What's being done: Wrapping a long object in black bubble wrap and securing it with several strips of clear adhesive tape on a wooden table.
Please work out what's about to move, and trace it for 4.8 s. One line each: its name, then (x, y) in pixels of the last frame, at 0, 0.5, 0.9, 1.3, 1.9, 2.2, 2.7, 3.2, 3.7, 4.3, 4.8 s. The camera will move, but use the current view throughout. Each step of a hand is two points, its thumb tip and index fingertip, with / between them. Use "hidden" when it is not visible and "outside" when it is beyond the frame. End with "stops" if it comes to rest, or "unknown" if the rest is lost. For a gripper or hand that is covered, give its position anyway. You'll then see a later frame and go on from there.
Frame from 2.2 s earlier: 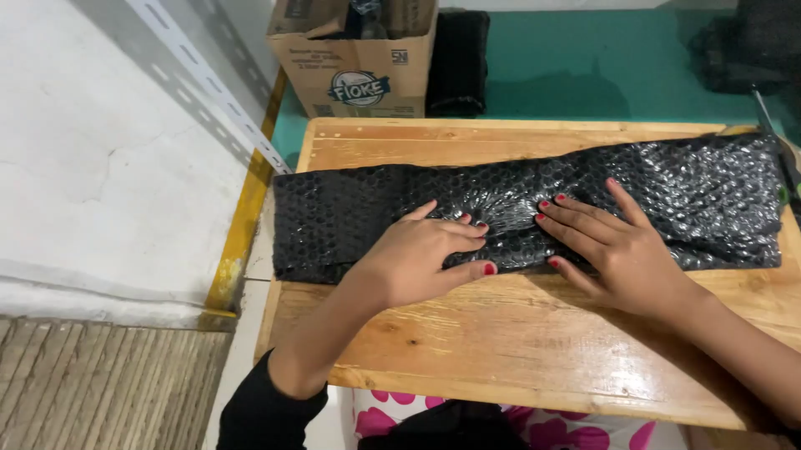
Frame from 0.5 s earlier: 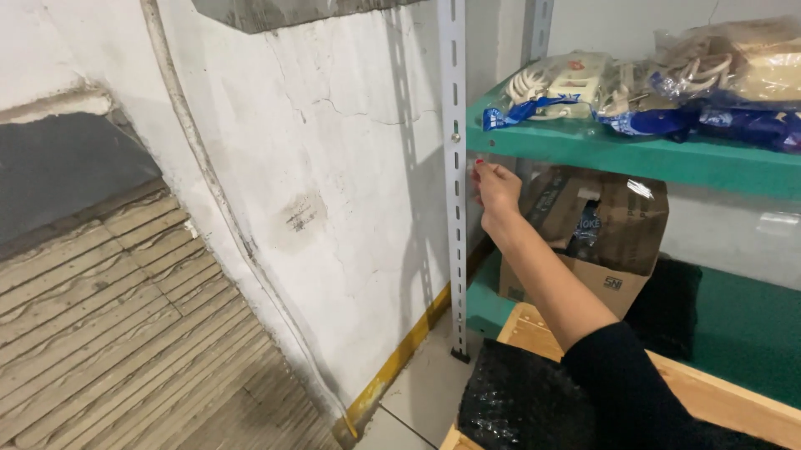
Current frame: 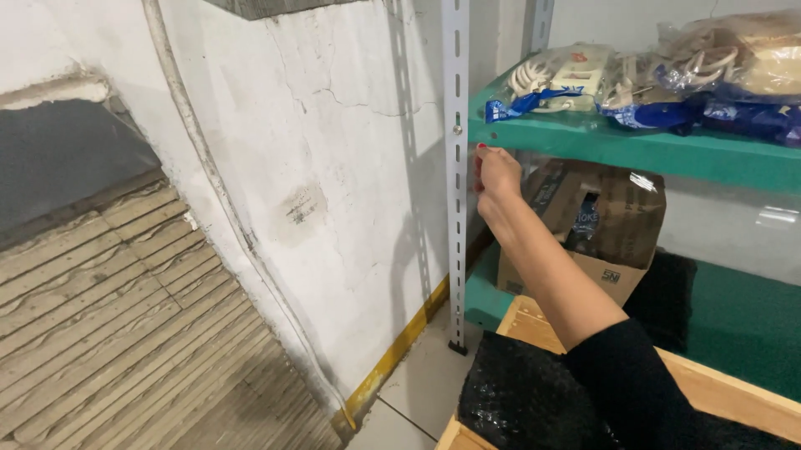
long package in black bubble wrap: (576, 402) (632, 424) outside outside outside outside outside outside stops
strip of clear adhesive tape: (481, 150) (467, 234) outside outside outside outside outside outside outside outside outside
right hand: (481, 149)/(478, 157) (477, 236)/(488, 255) outside outside outside outside outside outside outside outside outside

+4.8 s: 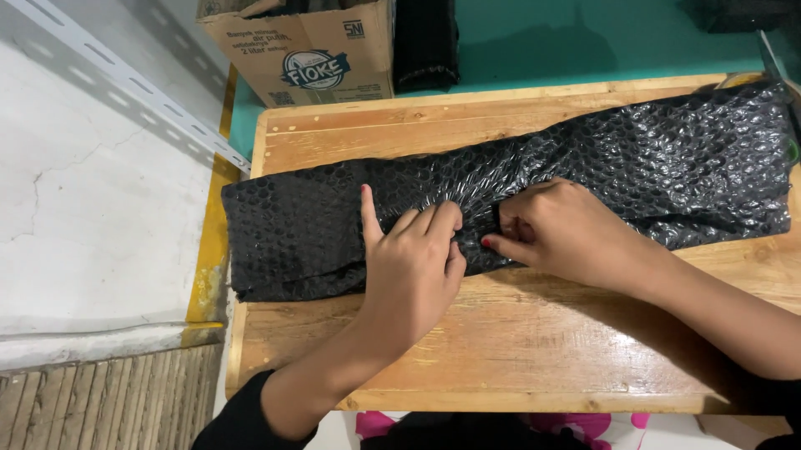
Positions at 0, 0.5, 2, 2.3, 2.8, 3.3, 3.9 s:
strip of clear adhesive tape: (472, 240) (485, 235) (510, 230) (511, 231) (500, 240) stops
left hand: (443, 249)/(452, 234) (442, 237)/(453, 242) (540, 317)/(515, 237) (526, 316)/(496, 237) (465, 303)/(427, 233) (503, 315)/(477, 237) (417, 281)/(420, 239)
right hand: (493, 243)/(519, 248) (517, 234)/(561, 235) (524, 311)/(533, 239) (524, 303)/(531, 237) (523, 298)/(520, 244) (494, 311)/(495, 231) (595, 167)/(592, 104)

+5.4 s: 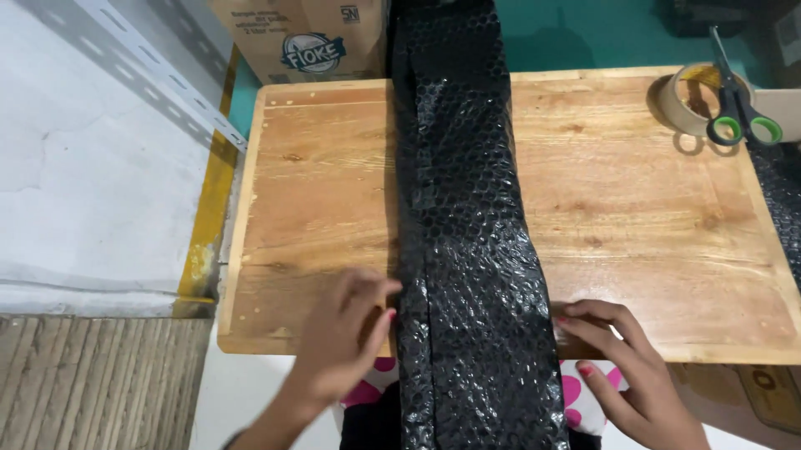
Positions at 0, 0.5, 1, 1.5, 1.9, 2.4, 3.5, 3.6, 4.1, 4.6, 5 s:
left hand: (392, 313)/(398, 289) (386, 337)/(409, 315) (411, 378)/(436, 364) (431, 369)/(435, 366) (420, 352)/(445, 344) (433, 350)/(426, 336) (408, 327)/(436, 339) (422, 331)/(436, 330) (436, 310)/(458, 280) (430, 299)/(444, 294) (435, 302)/(437, 288)
right hand: (582, 361)/(557, 321) (466, 377)/(432, 360) (462, 390)/(454, 389) (438, 382)/(445, 378) (455, 365)/(456, 365) (497, 378)/(464, 352) (514, 320)/(481, 306) (513, 320)/(482, 306) (518, 313)/(483, 290) (536, 314)/(504, 304) (510, 302)/(491, 292)

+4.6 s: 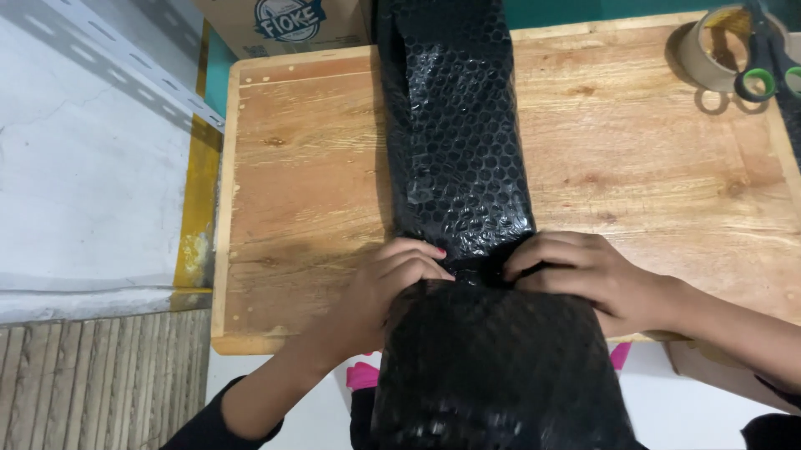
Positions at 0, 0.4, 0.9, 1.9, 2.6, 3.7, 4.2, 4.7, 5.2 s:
long package in black bubble wrap: (462, 212) (458, 214) (458, 213) (467, 166) (477, 153) (462, 147) (463, 140) (469, 141) (474, 141)
left hand: (436, 298)/(451, 289) (441, 299)/(443, 282) (422, 265)/(430, 254) (412, 231)/(397, 250) (439, 159)/(410, 114) (424, 283)/(402, 281) (420, 271)/(391, 218) (528, 175)/(539, 108) (515, 169)/(527, 112)
right hand: (554, 311)/(516, 296) (524, 297)/(501, 283) (528, 278)/(518, 270) (530, 219)/(527, 212) (541, 153)/(521, 119) (532, 137)/(527, 137) (531, 133)/(523, 132) (523, 127)/(521, 144) (563, 204)/(559, 216)

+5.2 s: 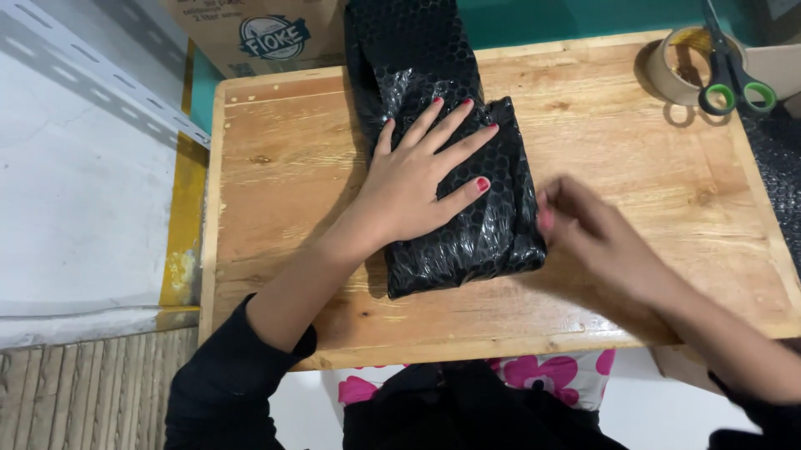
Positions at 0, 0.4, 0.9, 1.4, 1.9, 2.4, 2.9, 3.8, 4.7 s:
long package in black bubble wrap: (448, 156) (448, 162) (446, 160) (444, 161) (442, 163) (439, 162) (437, 157) (436, 152) (432, 157)
left hand: (488, 183)/(498, 128) (486, 186)/(498, 131) (484, 184)/(496, 128) (483, 186)/(494, 130) (481, 186)/(493, 134) (482, 186)/(497, 134) (444, 171)/(461, 102) (435, 314)/(376, 272) (454, 319)/(443, 231)
right hand: (536, 215)/(533, 226) (538, 267)/(547, 270) (546, 253)/(526, 243) (540, 226)/(551, 253) (427, 301)/(391, 295) (384, 297)/(395, 297) (444, 204)/(427, 186) (451, 163)/(432, 150) (449, 166)/(431, 150)

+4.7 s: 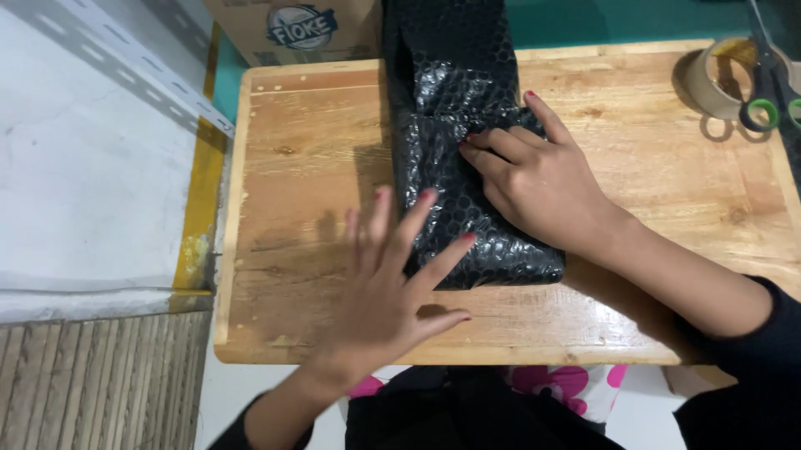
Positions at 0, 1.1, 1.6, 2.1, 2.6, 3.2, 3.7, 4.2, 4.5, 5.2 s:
long package in black bubble wrap: (463, 156) (467, 152) (463, 152) (466, 154) (466, 147) (468, 144) (469, 147) (470, 149) (471, 147) (472, 137)
left hand: (474, 322)/(472, 233) (491, 218)/(470, 145) (472, 212)/(434, 140) (455, 192)/(415, 135) (438, 163)/(364, 95) (469, 139)/(464, 119) (455, 126)/(459, 135) (454, 126)/(441, 127) (466, 145)/(483, 122) (536, 206)/(488, 133)
right hand: (480, 167)/(463, 150) (480, 168)/(471, 155) (486, 167)/(464, 138) (511, 143)/(484, 123) (494, 164)/(471, 125) (478, 133)/(474, 109) (484, 121)/(478, 118) (484, 125)/(474, 121) (486, 131)/(479, 124) (504, 108)/(512, 103)

